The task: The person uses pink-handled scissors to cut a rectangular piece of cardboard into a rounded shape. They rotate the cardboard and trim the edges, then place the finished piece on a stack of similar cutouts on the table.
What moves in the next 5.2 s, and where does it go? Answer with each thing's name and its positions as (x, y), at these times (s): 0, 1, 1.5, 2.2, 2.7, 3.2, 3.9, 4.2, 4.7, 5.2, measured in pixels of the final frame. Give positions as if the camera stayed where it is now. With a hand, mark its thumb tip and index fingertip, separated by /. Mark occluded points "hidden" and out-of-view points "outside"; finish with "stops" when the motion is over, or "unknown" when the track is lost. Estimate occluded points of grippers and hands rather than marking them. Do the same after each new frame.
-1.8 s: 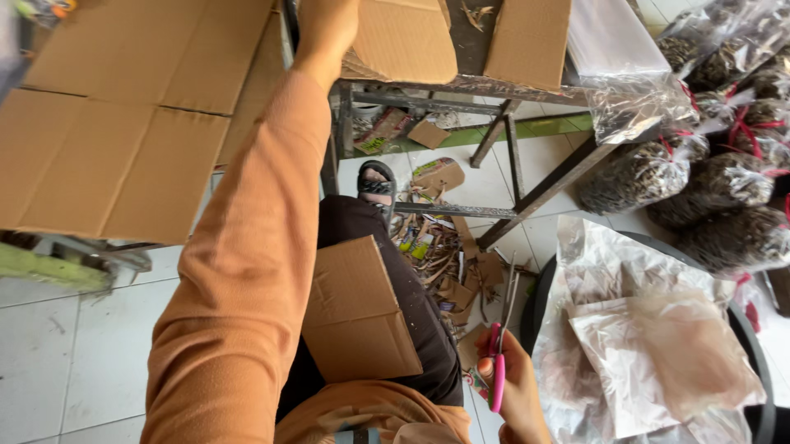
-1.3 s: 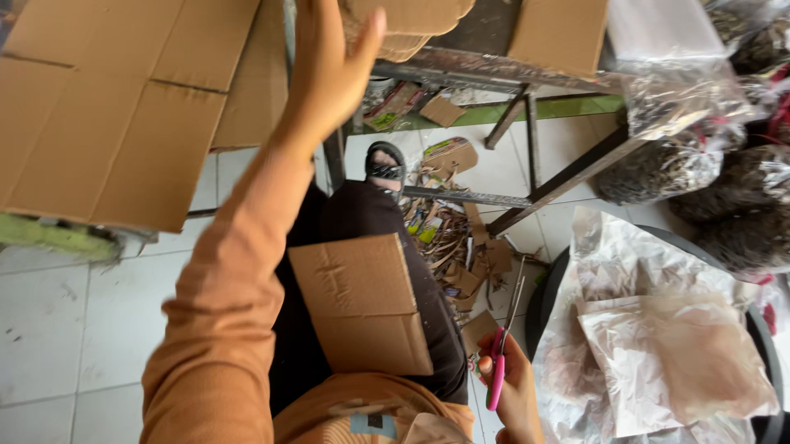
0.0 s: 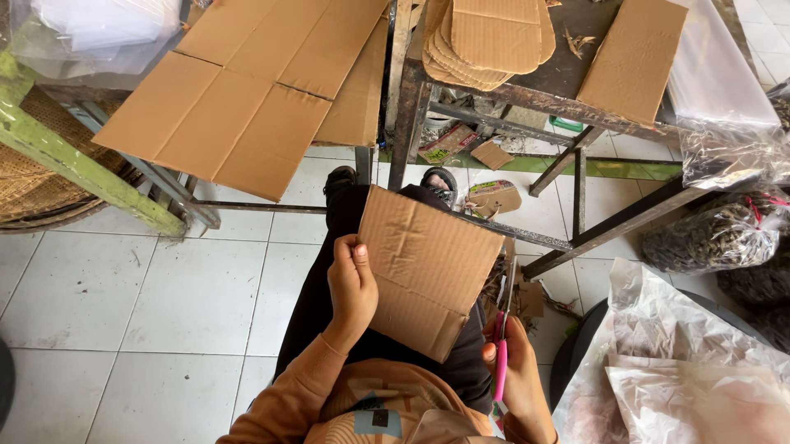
pink-handled scissors: (502, 321) (510, 323) (499, 329) (503, 340) (507, 343) (509, 331) (513, 330) (510, 325) (519, 330) (524, 329)
creased cardboard piece with wrinkled patch: (426, 271) (445, 283) (418, 266) (422, 276) (424, 296) (444, 256) (447, 248) (438, 252) (430, 236) (444, 231)
left hand: (363, 244)/(364, 244) (393, 253)/(390, 249) (402, 224)/(397, 217) (428, 233)/(423, 220) (435, 253)/(424, 241) (364, 221)/(303, 199) (456, 311)/(465, 301) (454, 317)/(461, 317) (432, 313)/(432, 278) (432, 313)/(430, 265)
right hand: (482, 342)/(485, 331) (499, 356)/(487, 340) (484, 364)/(488, 351) (485, 368)/(487, 363) (493, 374)/(483, 345) (492, 352)/(483, 343) (501, 358)/(480, 327) (495, 341)/(480, 337) (508, 362)/(497, 348) (507, 356)/(496, 348)

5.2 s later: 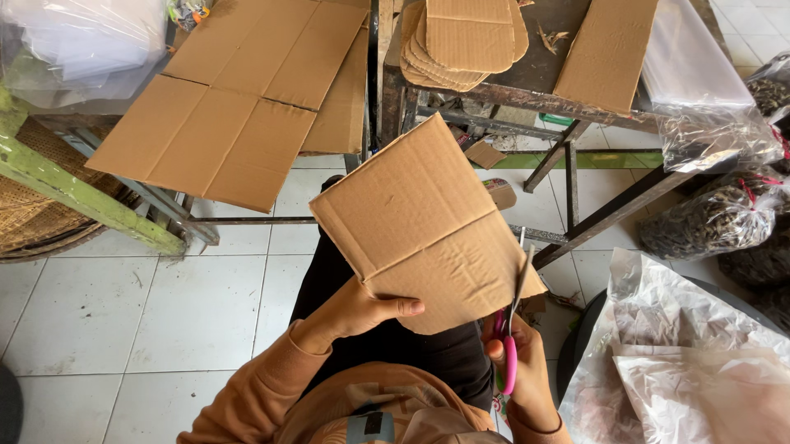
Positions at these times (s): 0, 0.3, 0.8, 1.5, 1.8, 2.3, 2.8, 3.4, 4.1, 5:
pink-handled scissors: (510, 318) (503, 323) (486, 316) (502, 331) (500, 322) (507, 319) (508, 315) (495, 319) (505, 306) (494, 323)
creased cardboard piece with wrinkled patch: (426, 228) (421, 238) (421, 223) (450, 265) (443, 264) (447, 282) (446, 289) (409, 281) (432, 237) (414, 246)
left hand: (418, 309)/(415, 262) (404, 310)/(409, 261) (367, 210)/(365, 213) (401, 242)/(385, 242) (400, 248)/(383, 250) (403, 269)/(386, 268) (406, 275)/(387, 271) (391, 260)/(369, 246) (433, 329)/(453, 283) (450, 300)/(456, 306)
right hand: (493, 345)/(485, 339) (494, 360)/(483, 332) (466, 341)/(472, 344) (500, 365)/(474, 320) (484, 337)/(481, 332) (491, 332)/(476, 328) (494, 336)/(486, 336) (482, 350)/(479, 344) (492, 326)/(475, 324) (484, 350)/(469, 347)

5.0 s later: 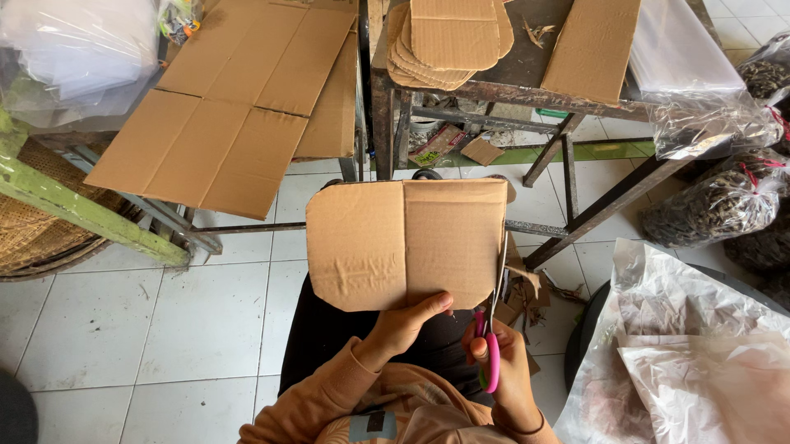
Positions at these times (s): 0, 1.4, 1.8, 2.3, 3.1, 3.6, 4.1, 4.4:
pink-handled scissors: (490, 317) (504, 313) (503, 319) (488, 327) (481, 321) (487, 321) (549, 298) (494, 328)
creased cardboard piece with wrinkled patch: (407, 244) (411, 258) (408, 254) (413, 245) (408, 243) (415, 258) (443, 309) (404, 231)
left hand: (445, 297)/(452, 302) (419, 322)/(417, 312) (394, 314)/(398, 299) (375, 286)/(385, 268) (365, 223)/(359, 228) (373, 242)/(361, 237) (402, 276)/(401, 279) (363, 247)/(362, 241)
right hand: (480, 344)/(467, 343) (494, 339)/(484, 343) (492, 349)/(480, 341) (475, 357)/(472, 356) (459, 337)/(474, 348) (465, 343)/(483, 350) (545, 331)/(516, 314) (466, 353)/(472, 320)

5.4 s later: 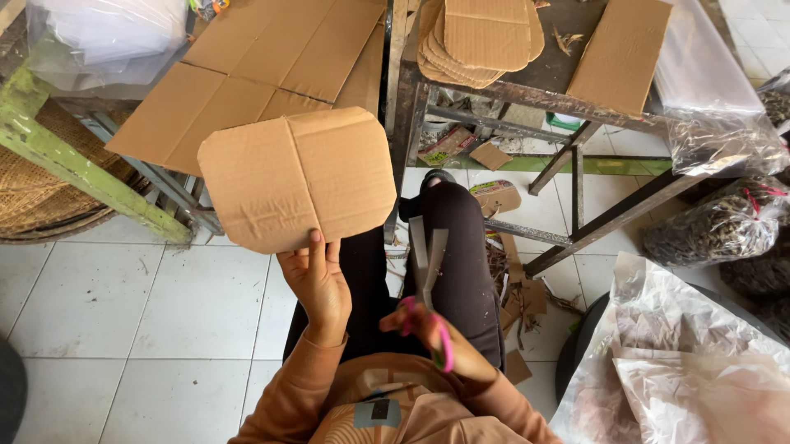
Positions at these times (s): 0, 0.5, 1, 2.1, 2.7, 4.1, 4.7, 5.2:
pink-handled scissors: (426, 302) (535, 285) (550, 321) (473, 322) (484, 335) stops
creased cardboard piece with wrinkled patch: (298, 179) (346, 193) (411, 248) (388, 226) (397, 230) (397, 236) (382, 280) (387, 284)
left hand: (318, 233)/(296, 219) (327, 239)/(318, 223) (356, 250)/(370, 250) (343, 250)/(352, 248) (348, 250)/(357, 243) (348, 255)/(358, 250) (349, 260)/(367, 250) (350, 259)/(370, 251)
right hand: (432, 318)/(400, 327) (549, 292)/(509, 283) (525, 321)/(517, 307) (453, 344)/(447, 314) (455, 353)/(457, 318) (451, 352)/(457, 319) stops

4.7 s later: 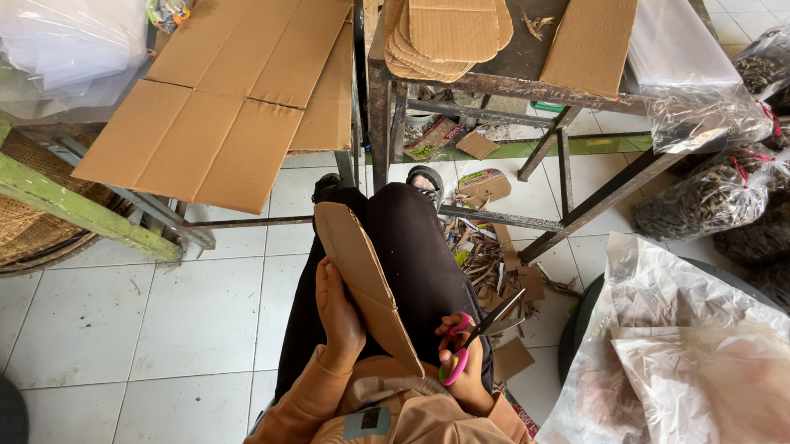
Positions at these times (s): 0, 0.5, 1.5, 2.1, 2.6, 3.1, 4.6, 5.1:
pink-handled scissors: (475, 333) (476, 334) (456, 332) (506, 324) (508, 309) (488, 293) (435, 300) (442, 294)
creased cardboard piece with wrinkled patch: (367, 286) (372, 290) (333, 220) (394, 275) (411, 286) (391, 229) (355, 226) (352, 224)
left hand: (331, 269)/(349, 257) (332, 268)/(352, 257) (330, 262)/(312, 251) (339, 269)/(342, 251) (373, 284)/(339, 258) (397, 278)/(402, 288) (342, 271)/(330, 255) (351, 276)/(330, 260)
right hand: (443, 353)/(448, 319) (440, 352)/(446, 318) (446, 367)/(433, 323) (466, 340)/(474, 311) (473, 317)/(479, 311) (465, 309)/(455, 303) (425, 328)/(411, 312) (441, 324)/(420, 319)

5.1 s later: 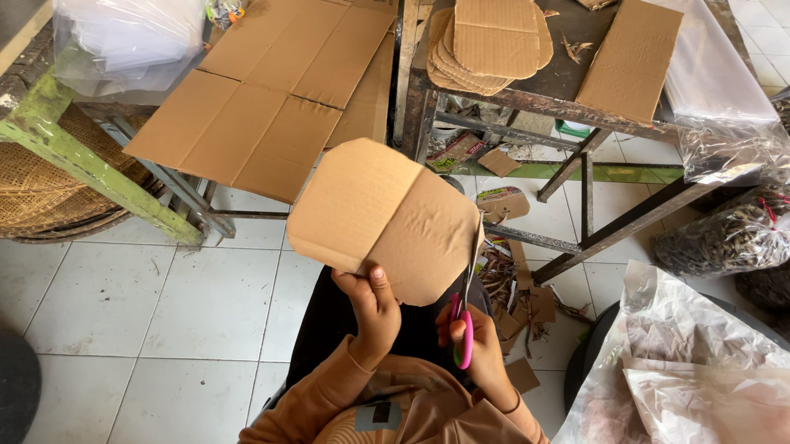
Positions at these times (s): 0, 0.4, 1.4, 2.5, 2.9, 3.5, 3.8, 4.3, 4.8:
pink-handled scissors: (465, 300) (476, 304) (491, 314) (496, 321) (488, 317) (497, 339) (502, 332) (505, 325) (515, 329)
creased cardboard piece with wrinkled patch: (385, 222) (398, 222) (429, 220) (454, 230) (443, 227) (465, 267) (461, 277) (459, 291) (459, 302)
left hand: (380, 272)/(360, 255) (380, 269)/(355, 239) (435, 295)/(433, 315) (415, 293)/(406, 296) (399, 222)/(401, 220) (422, 256)/(409, 261) (422, 268)/(405, 269) (423, 282)/(404, 287) (428, 289)/(405, 293)
right hand: (465, 328)/(440, 322) (464, 333)/(451, 330) (475, 352)/(465, 311) (498, 361)/(469, 336) (471, 344)/(465, 342) (475, 344)/(465, 337) (492, 351)/(476, 341) (497, 348)/(492, 355) (507, 354)/(492, 357)

